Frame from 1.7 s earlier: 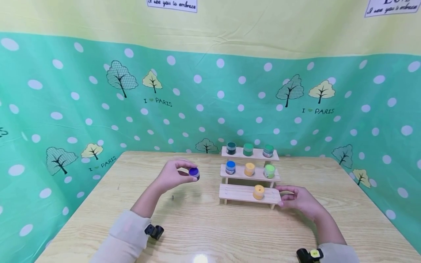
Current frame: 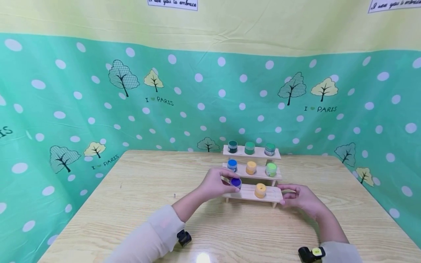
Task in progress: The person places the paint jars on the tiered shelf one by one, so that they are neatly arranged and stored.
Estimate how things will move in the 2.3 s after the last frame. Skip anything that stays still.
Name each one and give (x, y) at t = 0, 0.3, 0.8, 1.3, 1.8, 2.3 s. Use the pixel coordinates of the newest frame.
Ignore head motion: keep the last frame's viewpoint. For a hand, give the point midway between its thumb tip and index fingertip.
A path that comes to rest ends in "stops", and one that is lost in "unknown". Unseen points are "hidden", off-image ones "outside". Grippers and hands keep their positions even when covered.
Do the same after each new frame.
left hand: (238, 186) (240, 187) (243, 190) (243, 190) (237, 189) (227, 192)

